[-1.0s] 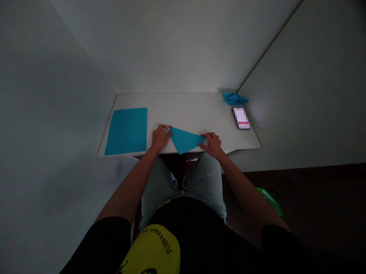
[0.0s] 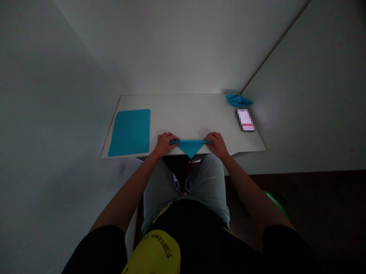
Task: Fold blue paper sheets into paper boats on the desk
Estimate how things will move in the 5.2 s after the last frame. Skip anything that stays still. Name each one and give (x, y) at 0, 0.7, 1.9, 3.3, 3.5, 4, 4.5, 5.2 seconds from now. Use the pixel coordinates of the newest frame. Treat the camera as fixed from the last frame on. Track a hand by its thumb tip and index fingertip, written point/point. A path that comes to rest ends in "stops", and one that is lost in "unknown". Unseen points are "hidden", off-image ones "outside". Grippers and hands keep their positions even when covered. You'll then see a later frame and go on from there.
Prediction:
blue folded paper boat: (190, 146) (188, 145) (190, 137) stops
left hand: (177, 144)/(178, 141) (180, 154)/(182, 144) (179, 145)/(179, 143) (179, 143)/(178, 140) (179, 143)/(178, 140) (178, 144)/(178, 139) (179, 144)/(179, 139) (176, 141)/(177, 138)
right hand: (205, 142)/(202, 140) (184, 155)/(183, 141) (202, 141)/(201, 136) (202, 140)/(205, 133) (200, 138)/(202, 131) (199, 137)/(204, 129) (198, 138)/(204, 128) (195, 138)/(200, 128)

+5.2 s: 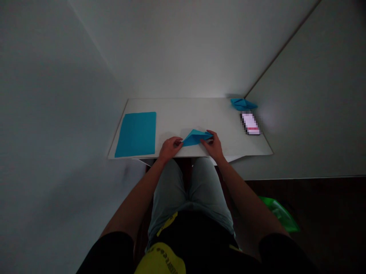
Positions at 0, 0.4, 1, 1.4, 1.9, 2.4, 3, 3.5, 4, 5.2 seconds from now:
blue folded paper boat: (194, 137) (189, 139) (190, 140) (190, 142) (190, 144) (191, 146) (190, 140) (189, 145) (190, 145) (193, 137)
left hand: (182, 143)/(182, 140) (183, 146)/(180, 132) (182, 145)/(184, 139) (182, 143)/(183, 143) (182, 142)/(182, 138) (187, 156)/(190, 143) (184, 138)/(185, 136) (181, 149)/(186, 142) (190, 156)/(188, 144) (190, 138)/(190, 134)
right hand: (200, 140)/(206, 131) (196, 144)/(195, 135) (198, 143)/(196, 141) (198, 142)/(197, 143) (198, 141)/(196, 137) (197, 155)/(192, 144) (198, 138)/(197, 137) (200, 146)/(195, 143) (199, 150)/(197, 142) (193, 139)/(191, 135)

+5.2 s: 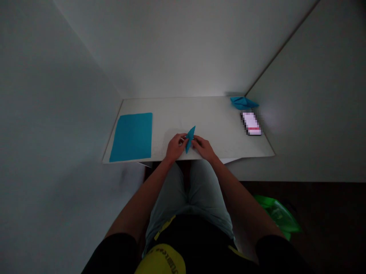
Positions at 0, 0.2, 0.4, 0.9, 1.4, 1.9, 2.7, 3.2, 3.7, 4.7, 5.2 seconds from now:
left hand: (187, 140)/(187, 136) (189, 142)/(188, 135) (190, 144)/(188, 135) (189, 145)/(189, 133) (186, 144)/(186, 131) (186, 143)/(187, 130) (183, 141)/(185, 132) (187, 140)/(185, 134) (184, 137)/(185, 138) (178, 132)/(176, 136) (181, 134)/(178, 140)
right hand: (191, 141)/(188, 137) (190, 142)/(188, 135) (190, 142)/(189, 133) (190, 141)/(191, 133) (192, 141)/(191, 132) (193, 140)/(193, 132) (195, 141)/(192, 133) (193, 139)/(192, 136) (192, 139)/(193, 142) (202, 132)/(204, 136) (194, 139)/(197, 145)

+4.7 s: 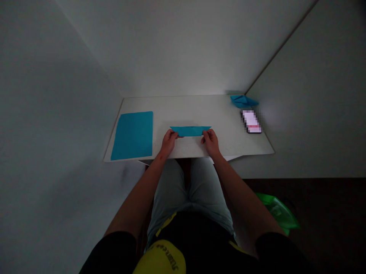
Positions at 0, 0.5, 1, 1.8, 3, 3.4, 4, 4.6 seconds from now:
blue folded paper boat: (190, 132) (187, 137) (187, 137) (189, 139) (232, 106) stops
blue paper sheet: (133, 135) (133, 135) (133, 135) (133, 135) (133, 135) (133, 135) (184, 138) (191, 139)
left hand: (179, 130)/(177, 134) (182, 132)/(178, 138) (169, 125)/(174, 132) (172, 128)/(174, 137) (174, 130)/(178, 134) (170, 134)/(169, 134) (201, 161)/(187, 143) (187, 137)/(187, 133)
right hand: (203, 130)/(204, 134) (194, 137)/(198, 143) (203, 130)/(197, 139) (201, 146)/(199, 141) (216, 124)/(221, 112) (213, 135)/(215, 125) (206, 139)/(203, 132) (188, 128)/(186, 120)

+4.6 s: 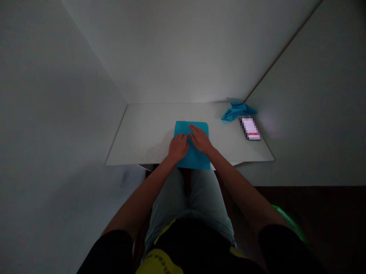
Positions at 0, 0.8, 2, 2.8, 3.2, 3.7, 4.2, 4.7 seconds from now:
blue paper sheet: (192, 145) (191, 140) (192, 138) stops
left hand: (188, 142)/(188, 139) (186, 125)/(179, 116) (185, 122)/(178, 113) (187, 122)/(178, 113) (187, 123)/(183, 114) stops
right hand: (189, 134)/(187, 126) (190, 124)/(194, 117) (190, 123)/(194, 113) stops

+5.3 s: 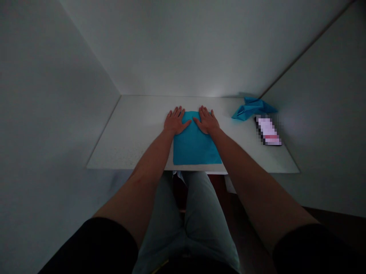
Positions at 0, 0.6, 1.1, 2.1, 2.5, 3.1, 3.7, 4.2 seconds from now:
left hand: (190, 119)/(184, 109) (184, 114)/(181, 107) (182, 142)/(183, 137) (178, 129)/(176, 135) (173, 124)/(172, 127) (184, 143)/(179, 130) (184, 144)/(173, 126) (186, 149)/(187, 137)
right hand: (193, 117)/(199, 108) (200, 116)/(201, 106) (207, 140)/(206, 136) (217, 129)/(218, 131) (218, 117)/(217, 118) (200, 142)/(201, 129) (200, 143)/(210, 124) (201, 144)/(215, 122)

